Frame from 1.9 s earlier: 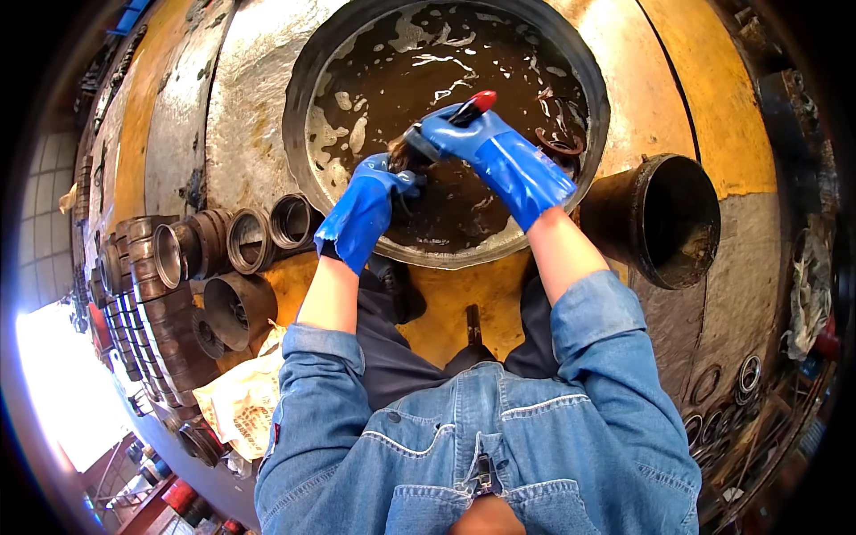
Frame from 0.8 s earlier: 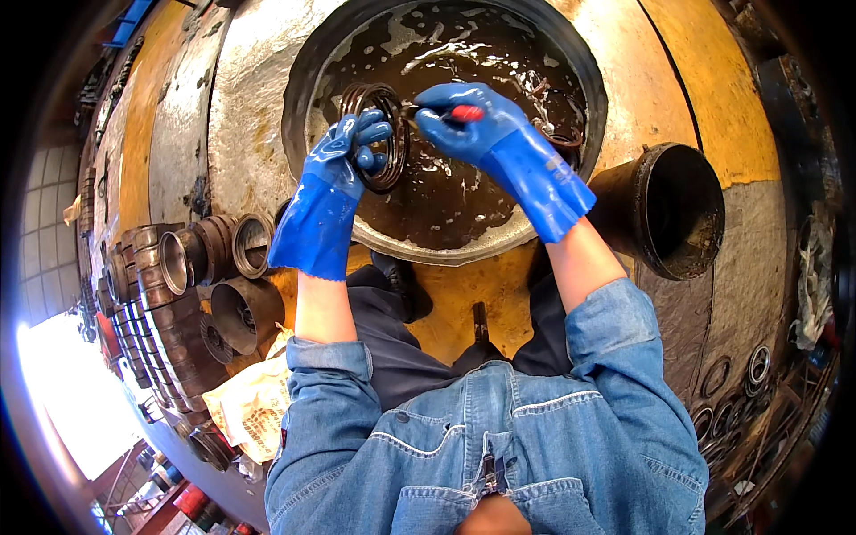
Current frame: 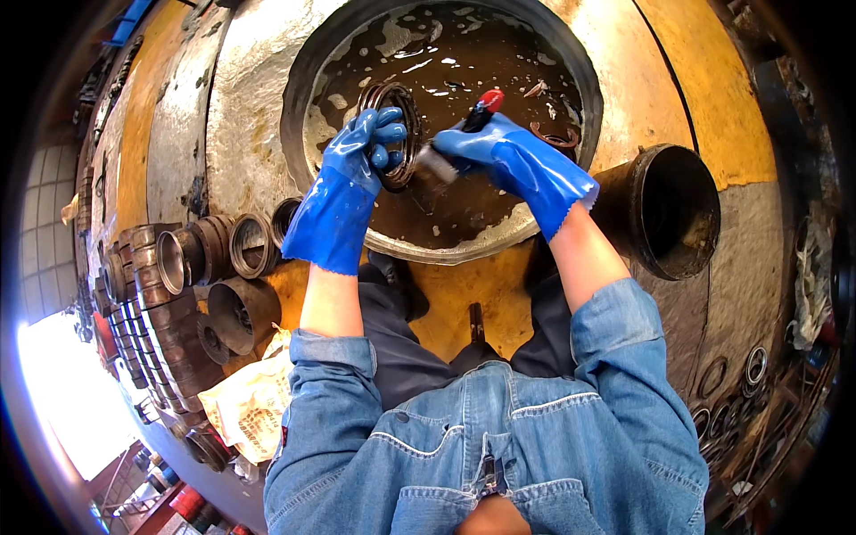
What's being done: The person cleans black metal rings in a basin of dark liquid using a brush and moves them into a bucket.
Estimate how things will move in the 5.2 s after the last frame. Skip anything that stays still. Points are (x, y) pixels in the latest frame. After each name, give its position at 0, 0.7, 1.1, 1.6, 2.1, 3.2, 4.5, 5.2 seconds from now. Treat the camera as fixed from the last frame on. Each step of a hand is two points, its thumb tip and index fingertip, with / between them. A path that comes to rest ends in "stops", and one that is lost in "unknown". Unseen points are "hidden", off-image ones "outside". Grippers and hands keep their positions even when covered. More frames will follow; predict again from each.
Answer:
red-tipped cleaning brush: (461, 132) (515, 105) stops
bunch of black metal rings: (389, 134) (392, 135) (398, 128) (407, 130) (434, 126) (437, 83) (429, 116) (362, 142)
small bunch of thin metal rings: hidden hidden hidden hidden hidden hidden (464, 48) (505, 86)
left hand: (368, 113)/(391, 114) (320, 129)/(345, 117) (340, 119)/(373, 109) (348, 125)/(366, 123) (345, 120)/(389, 117) (407, 132)/(420, 124) (378, 134)/(400, 115) (294, 136)/(313, 112)
right hand: (437, 143)/(439, 158) (436, 128)/(445, 134) (450, 121)/(462, 121) (461, 90)/(452, 96) (480, 80)/(472, 85) (512, 64)/(489, 60) (535, 46)/(511, 39) (468, 82)/(455, 85)

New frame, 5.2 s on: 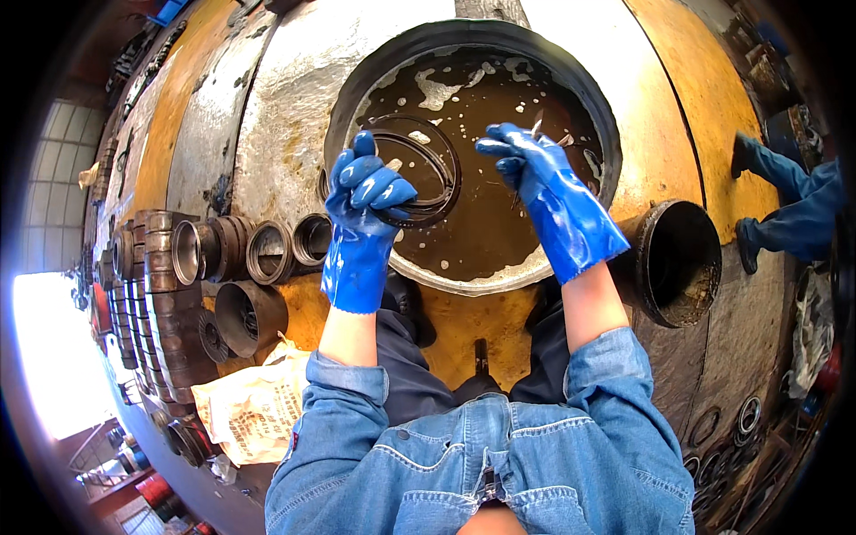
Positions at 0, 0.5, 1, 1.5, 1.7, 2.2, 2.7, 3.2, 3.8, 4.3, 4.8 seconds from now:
bunch of black metal rings: (408, 171) (427, 163) (448, 152) (455, 164) (454, 168) (457, 165) (471, 171) (492, 178) (490, 177) (479, 177) (466, 172)
small bunch of thin metal rings: (538, 136) (468, 199) (530, 129) (555, 118) (543, 119) (519, 117) (504, 128) (523, 122) (526, 115) (543, 122) (565, 117)
left hand: (345, 154)/(369, 135) (369, 148)/(387, 132) (412, 153)/(420, 144) (404, 154)/(426, 142) (410, 155)/(430, 145) (420, 154)/(434, 146) (412, 144)/(449, 147) (457, 166)/(468, 162) (459, 165)/(462, 162) (440, 163)/(459, 160) (420, 163)/(444, 171)
right hand: (505, 129)/(492, 130) (480, 137)/(455, 143) (497, 135)/(488, 140) (521, 127)/(514, 131) (518, 132)/(517, 143) (519, 126)/(521, 125) (544, 104)/(527, 106) (560, 105)/(544, 105) (571, 105)/(557, 104) (589, 101)/(576, 99) (599, 101)/(586, 100)

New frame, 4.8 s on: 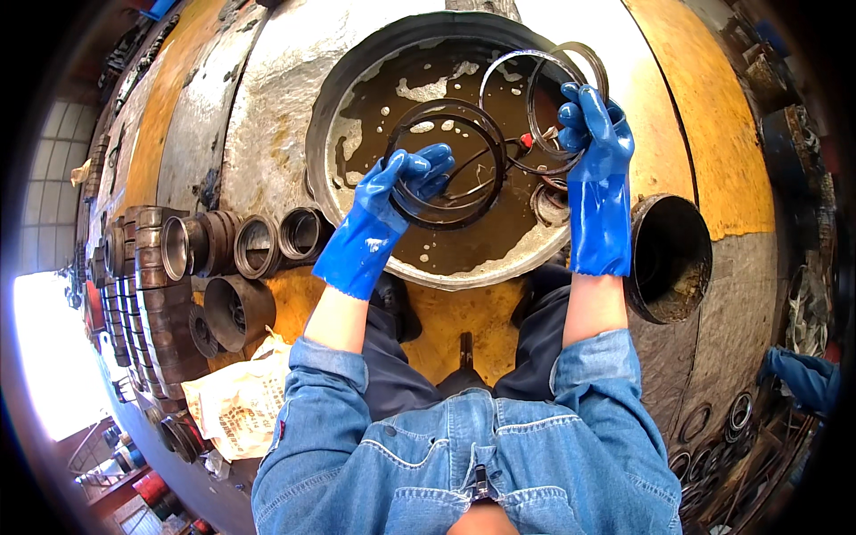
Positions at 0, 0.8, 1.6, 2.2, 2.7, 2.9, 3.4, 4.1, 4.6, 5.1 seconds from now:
bunch of black metal rings: (445, 165) (404, 171) (424, 192) (408, 137) (397, 171) (406, 170) (278, 183) (230, 336) hidden hidden
small bunch of thin metal rings: (548, 108) (517, 88) (536, 72) (479, 128) (527, 133) (523, 130) (502, 150) (485, 163) (487, 160) (465, 152)
left hand: (399, 156)/(424, 164) (414, 154)/(429, 152) (421, 152)/(436, 149) (356, 137)/(363, 130) (358, 128)/(390, 116) (369, 127)/(410, 118) (271, 179)/(292, 158) (222, 348)/(223, 335) (207, 340)/(211, 326) (391, 172)/(408, 165)
right hand: (583, 92)/(571, 90) (574, 59)/(553, 57) (598, 50)/(573, 59) (516, 117)/(504, 129) (555, 112)/(541, 119) (546, 108)/(536, 114) (521, 109)/(509, 113) (502, 126)/(494, 130) (495, 130)/(485, 129) (528, 113)/(505, 108)

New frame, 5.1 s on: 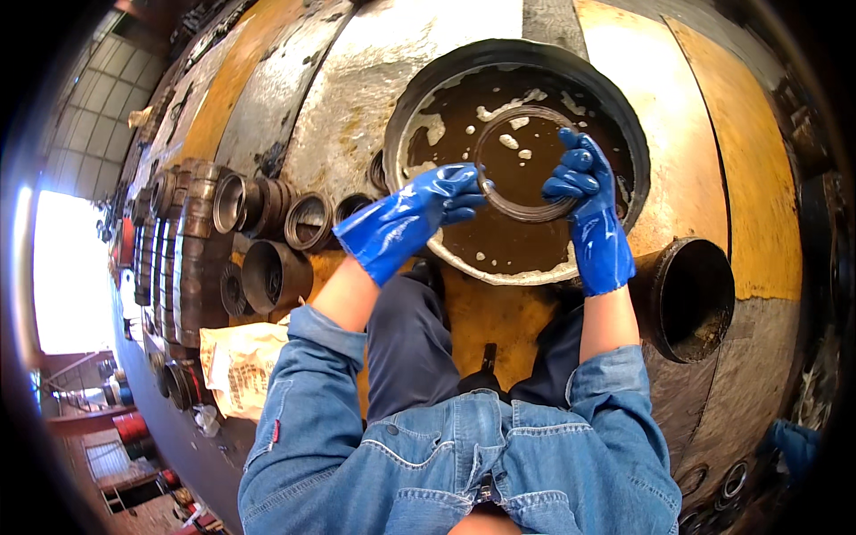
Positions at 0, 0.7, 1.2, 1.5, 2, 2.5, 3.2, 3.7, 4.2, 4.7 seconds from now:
small bunch of thin metal rings: (527, 163) (359, 161) (324, 267) (318, 221) (357, 214) (358, 215) hidden hidden hidden hidden
left hand: (461, 168)/(476, 167) (334, 155)/(348, 156) (299, 247)/(311, 241) (326, 221)/(333, 221) (364, 223)/(365, 225) (386, 231)/(374, 230) (349, 219)/(350, 215) (435, 197)/(442, 182) (509, 255)/(506, 243) (504, 266)/(505, 251)
right hand: (584, 139)/(566, 131) (534, 142)/(517, 147) (521, 172)/(509, 179) (531, 179)/(518, 186) (525, 195)/(516, 198) (523, 202)/(514, 203) (488, 193)/(490, 189) (519, 155)/(510, 169) (689, 273)/(693, 275) (687, 304)/(675, 292)

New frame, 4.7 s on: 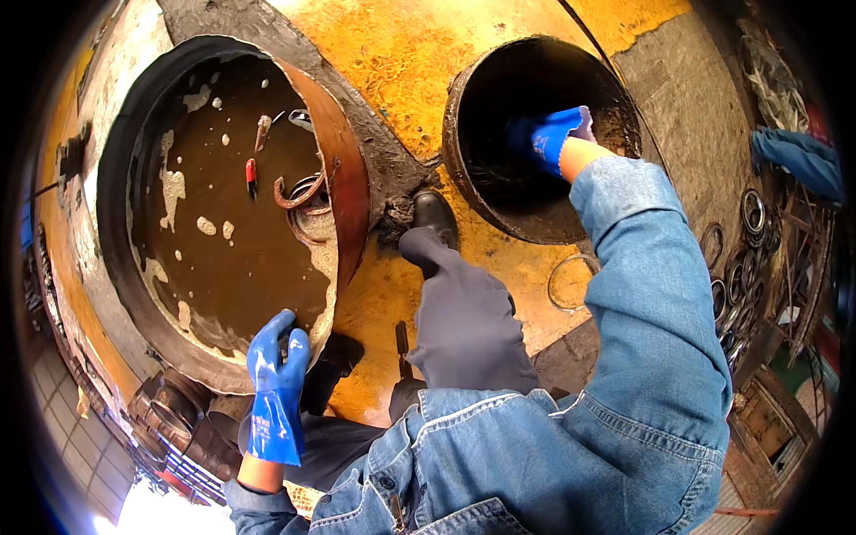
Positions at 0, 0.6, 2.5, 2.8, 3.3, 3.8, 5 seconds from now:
bunch of dark greasy metal rings: (506, 154) (514, 155) (628, 170) (494, 97) (247, 329) (238, 348) (224, 353)
left hand: (297, 337)/(286, 318) (299, 339)/(289, 323) (301, 298)/(297, 284) (230, 310)/(239, 289) (146, 348)/(143, 321) (140, 352)/(137, 328) (141, 353)/(136, 332)
right hand: (558, 111)/(532, 109) (510, 167)/(519, 151) (661, 134)/(654, 132) (531, 16)/(497, 15) (223, 287)/(229, 289) (220, 324)/(234, 322) (210, 331)/(226, 330)

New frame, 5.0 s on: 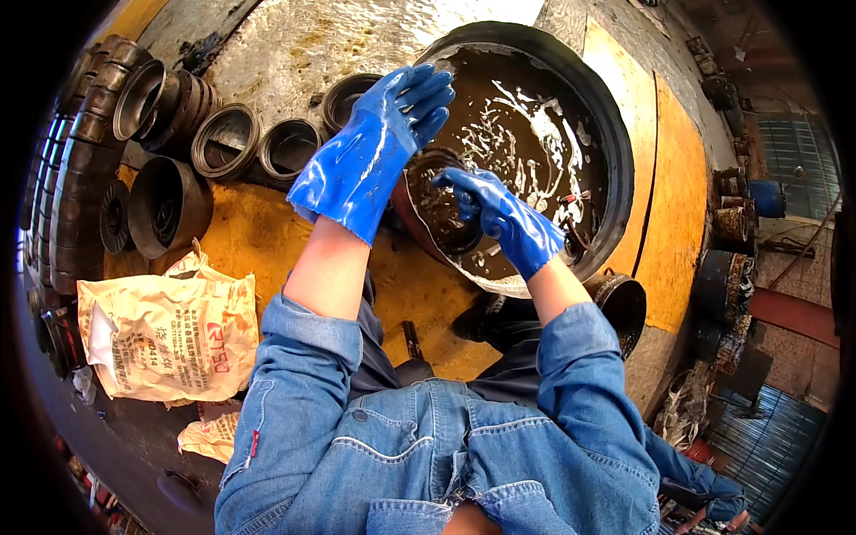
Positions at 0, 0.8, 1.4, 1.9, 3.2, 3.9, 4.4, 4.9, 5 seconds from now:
bunch of dark greasy metal rings: (443, 201) (437, 194) (437, 196) (447, 187) (460, 206) (460, 194) (455, 208) (445, 197) (449, 204)
left hand: (400, 72)/(431, 71) (411, 72)/(438, 73) (414, 73)/(442, 72) (417, 74)/(442, 76) (430, 80)/(454, 82) (433, 80)/(460, 78) (425, 72)/(450, 73) stops
right hand: (446, 176)/(437, 190) (445, 170)/(458, 170) (433, 192)/(439, 194) (460, 183)/(446, 176) (461, 213)/(451, 210) (466, 189)/(457, 185) (451, 189)/(446, 192) (455, 207)/(451, 204) (456, 223)/(456, 226)

